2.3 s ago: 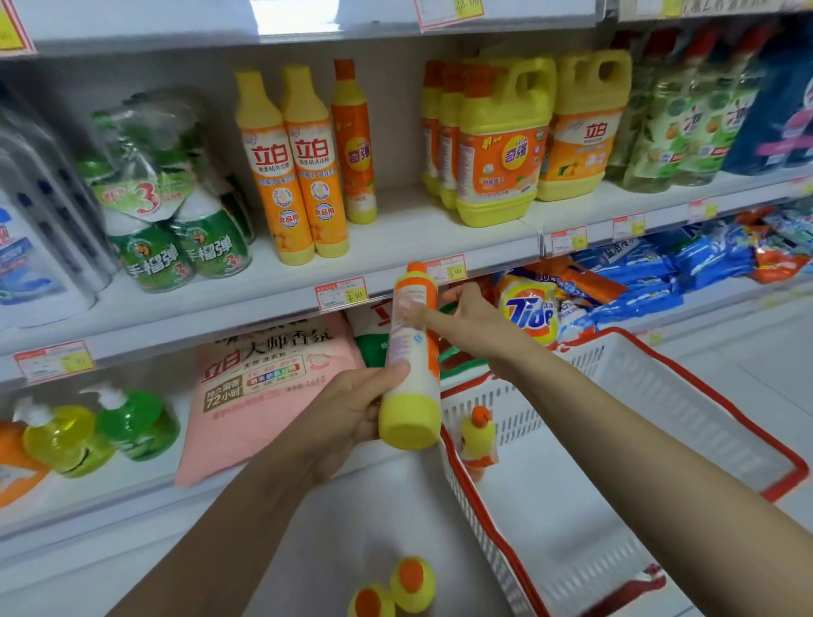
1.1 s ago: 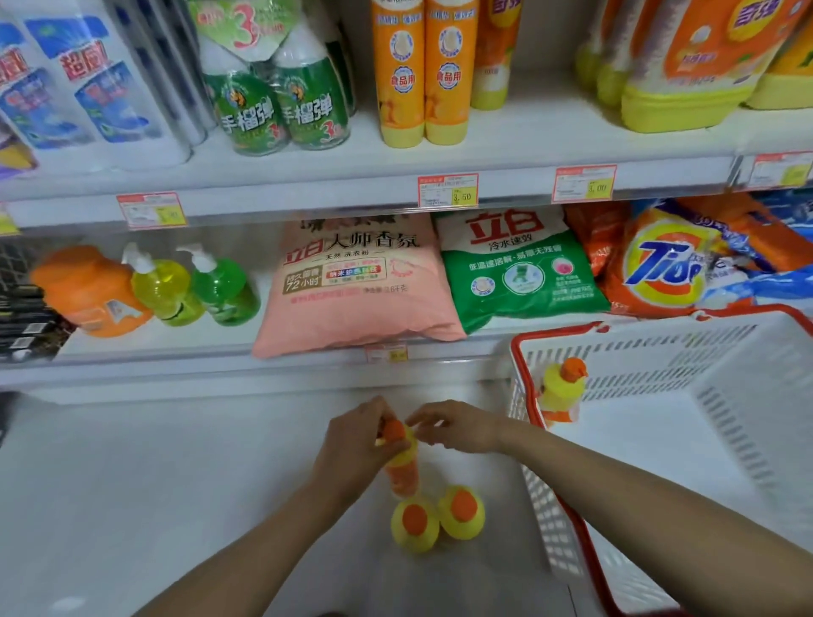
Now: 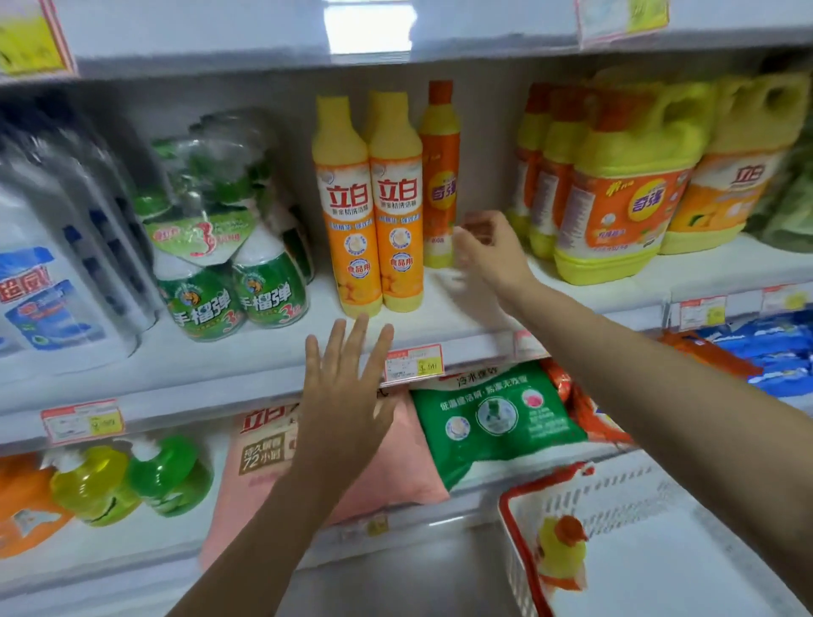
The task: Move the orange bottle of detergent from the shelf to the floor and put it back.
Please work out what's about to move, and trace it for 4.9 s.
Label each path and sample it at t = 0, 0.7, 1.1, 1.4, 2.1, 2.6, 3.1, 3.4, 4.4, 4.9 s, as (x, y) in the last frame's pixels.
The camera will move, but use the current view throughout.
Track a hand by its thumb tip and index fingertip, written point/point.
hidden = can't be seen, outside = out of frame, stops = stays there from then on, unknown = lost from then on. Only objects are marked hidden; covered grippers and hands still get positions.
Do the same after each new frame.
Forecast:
orange detergent bottle with orange cap: (440, 176) (509, 200) (528, 339) (537, 437) (543, 464) (542, 431) (507, 233) (470, 192) (445, 183) (445, 183)
left hand: (395, 402)/(384, 330) (401, 381)/(384, 323) (517, 429)/(476, 379) (495, 499)/(528, 500) (551, 504)/(544, 504) (559, 522)/(498, 455) (477, 319)/(462, 276) (462, 303)/(454, 262) (371, 520)/(390, 498) outside
right hand: (452, 232)/(465, 223) (487, 220)/(501, 255) (513, 358)/(528, 371) (556, 357)/(523, 364) (532, 387)/(508, 393) (543, 401)/(533, 360) (494, 252)/(511, 216) (450, 218)/(486, 174) (415, 455)/(409, 438) outside

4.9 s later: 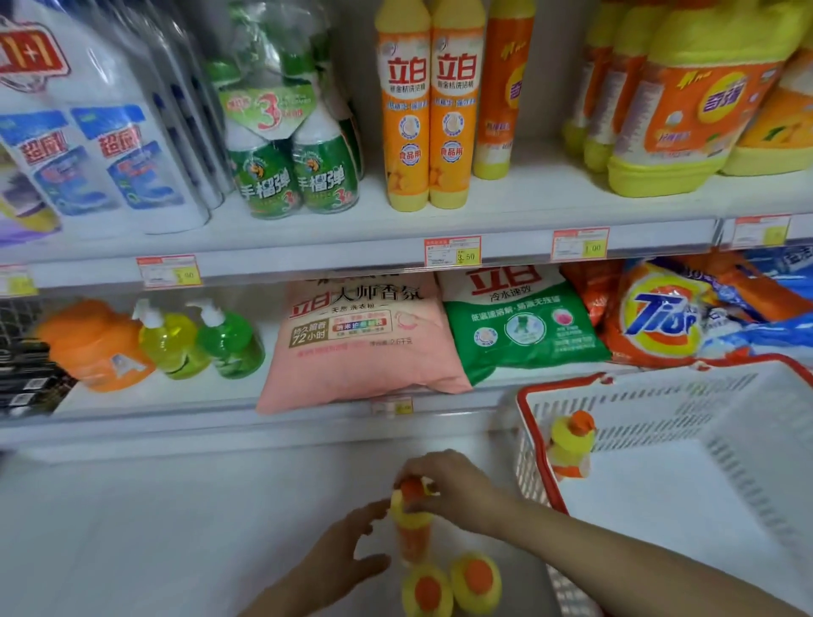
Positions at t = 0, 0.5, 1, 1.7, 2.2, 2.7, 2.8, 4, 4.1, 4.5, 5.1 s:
orange detergent bottle with orange cap: (412, 519) (392, 477) (396, 444) (467, 133) (463, 110) (496, 97) (510, 104) (492, 112) (493, 111) (502, 131) (502, 131)
orange detergent bottle with orange cap: (475, 583) (475, 583) (481, 543) (642, 57) (576, 93) (566, 104) (571, 106) (545, 108) (540, 108) (547, 128) (547, 128)
left hand: (392, 552)/(389, 487) (403, 509)/(390, 460) (407, 475)/(390, 424) (499, 179)/(457, 127) (497, 137)/(459, 92) (533, 92)/(486, 75) (541, 84)/(503, 63) (522, 169)/(489, 158) (528, 168)/(492, 155) (469, 287)/(477, 272) outside/(412, 563)
right hand: (401, 503)/(395, 479) (478, 545)/(453, 492) (476, 534)/(466, 494) outside outside (569, 63)/outside (583, 60)/(631, 2) (553, 152)/(574, 117) (552, 151)/(571, 116) (522, 215)/(524, 185) (429, 606)/(402, 572)

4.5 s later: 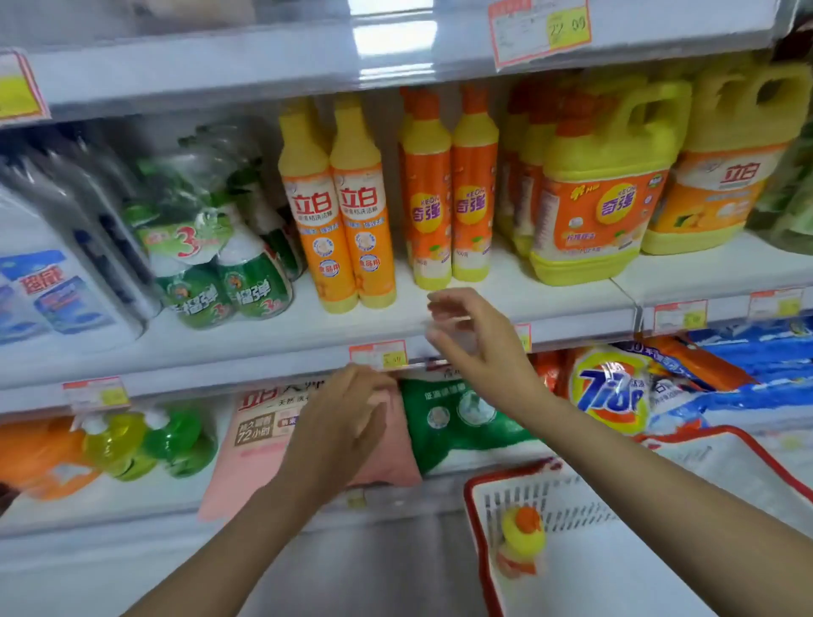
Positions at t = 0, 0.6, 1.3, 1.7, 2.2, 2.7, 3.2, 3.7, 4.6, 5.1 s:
orange detergent bottle with orange cap: (473, 184) (473, 184) (473, 184) (473, 184) (469, 200) (474, 201) (480, 201) stops
orange detergent bottle with orange cap: hidden outside (393, 444) (413, 250) (427, 215) (432, 204) (433, 205) (439, 200) stops
orange detergent bottle with yellow cap: (363, 204) (363, 204) (363, 204) (363, 204) (363, 204) (363, 204) (363, 204) (363, 210) (412, 382) (293, 493)
left hand: (383, 403)/(391, 386) outside (409, 514)/(384, 445) (431, 285)/(400, 248) (444, 242)/(410, 219) (452, 223)/(419, 218) (451, 253)/(413, 222) (334, 279)/(301, 214) (399, 459)/(415, 421) (293, 542)/(321, 546)
right hand: (429, 330)/(432, 298) outside (405, 359)/(387, 342) (474, 212)/(470, 189) (460, 222)/(494, 186) (469, 227)/(497, 190) (478, 229)/(498, 181) (342, 207)/(390, 168) (410, 325)/(407, 318) (311, 434)/(337, 391)

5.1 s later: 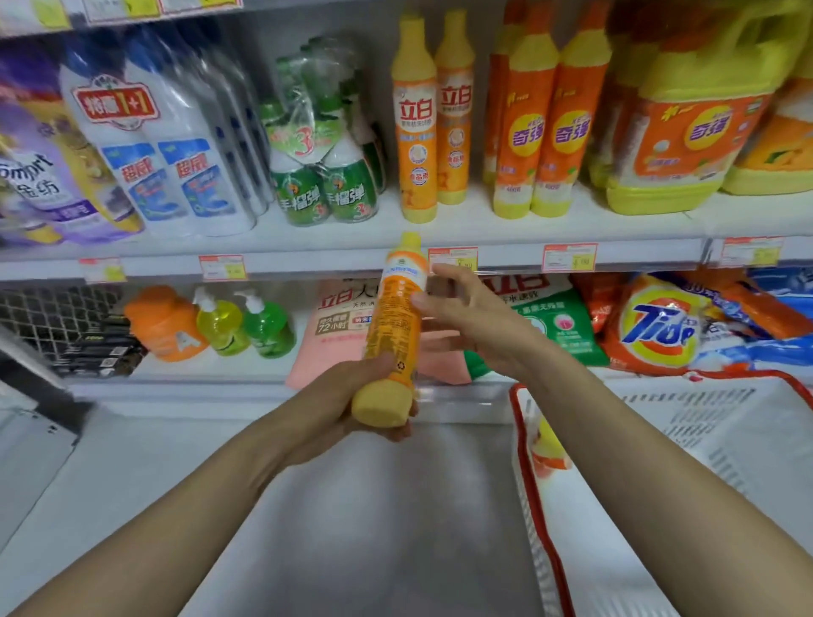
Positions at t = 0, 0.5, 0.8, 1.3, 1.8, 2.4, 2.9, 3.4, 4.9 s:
orange detergent bottle with yellow cap: (394, 333) (404, 313) (381, 353) (392, 431) (432, 539) (436, 546) stops
orange detergent bottle with yellow cap: (415, 121) (415, 121) (415, 121) (415, 121) (415, 121) (415, 121) (418, 116) (437, 130) (358, 352)
left hand: (398, 359)/(410, 377) (412, 370)/(397, 354) (393, 383)/(374, 348) (408, 455)/(384, 426) (427, 548)/(422, 526) (367, 338)/(372, 305) (373, 293)/(378, 232) (357, 241)/(344, 203) (354, 389)/(366, 373)
right hand: (410, 292)/(425, 273) (407, 271)/(415, 259) (387, 305)/(388, 286) (386, 395)/(396, 380) (427, 532)/(424, 508) (412, 443)/(408, 429) (393, 176)/(433, 154) (393, 160)/(416, 158) (368, 314)/(375, 295)

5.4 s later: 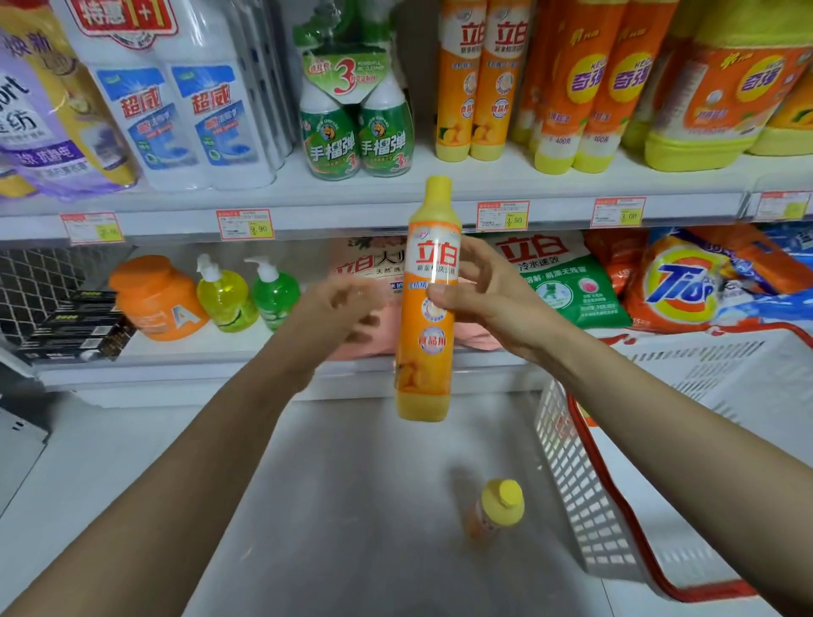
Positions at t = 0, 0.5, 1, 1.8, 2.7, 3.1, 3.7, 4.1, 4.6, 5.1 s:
orange detergent bottle with yellow cap: (497, 509) (497, 509) (494, 510) (507, 541) hidden hidden hidden (515, 547) stops
orange detergent bottle with yellow cap: (429, 300) (409, 388) (446, 516) (465, 539) hidden hidden hidden (462, 535) stops
orange detergent bottle with yellow cap: (499, 74) (499, 74) (499, 74) (499, 74) (499, 74) (513, 5) (536, 77) (539, 219) (524, 274) (496, 309)
left hand: (389, 284)/(391, 290) (397, 343)/(397, 319) (461, 503)/(453, 478) (484, 556)/(479, 515) (421, 243)/(429, 177) (423, 224)/(428, 173) (488, 238)/(462, 207) (462, 263)/(487, 288) (488, 305)/(467, 301) (484, 368)/(450, 341)
right hand: (430, 298)/(438, 247) (416, 418)/(400, 341) (503, 512)/(501, 486) (511, 539)/(500, 513) (497, 107)/(522, 91) (474, 107)/(509, 95) (484, 171)/(495, 201) (502, 204)/(506, 238) (500, 225)/(487, 244) (512, 219)/(497, 230)

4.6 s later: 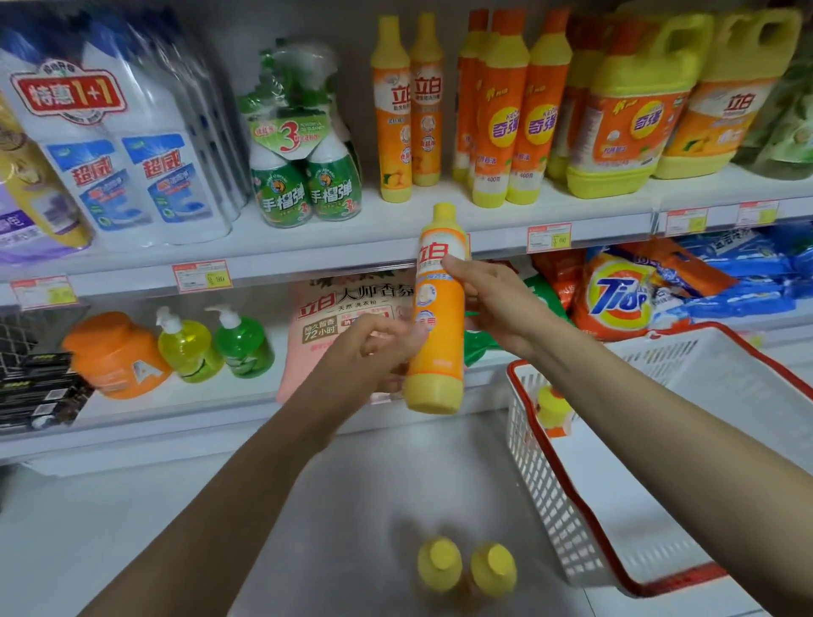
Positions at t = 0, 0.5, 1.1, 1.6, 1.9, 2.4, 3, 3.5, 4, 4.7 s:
orange detergent bottle with yellow cap: (438, 309) (429, 341) (454, 442) (472, 516) stops
orange detergent bottle with yellow cap: (393, 111) (393, 111) (393, 111) (393, 111) (393, 111) (393, 111) (395, 110) (409, 177) (419, 312) (415, 299)
left hand: (425, 335)/(414, 332) (437, 393)/(405, 370) (449, 449)/(436, 427) (447, 501)/(462, 487) (446, 504)/(456, 489) (358, 282)/(356, 232) (353, 287)/(352, 230) (423, 258)/(384, 237) (409, 351)/(416, 331) (397, 330)/(404, 321)
right hand: (437, 261)/(430, 277) (445, 256)/(435, 265) (445, 428)/(447, 411) (476, 512)/(470, 490) (474, 508)/(464, 499) (424, 233)/(418, 232) (379, 142)/(397, 144) (391, 205)/(404, 219) (418, 284)/(413, 289) (426, 278)/(418, 259)

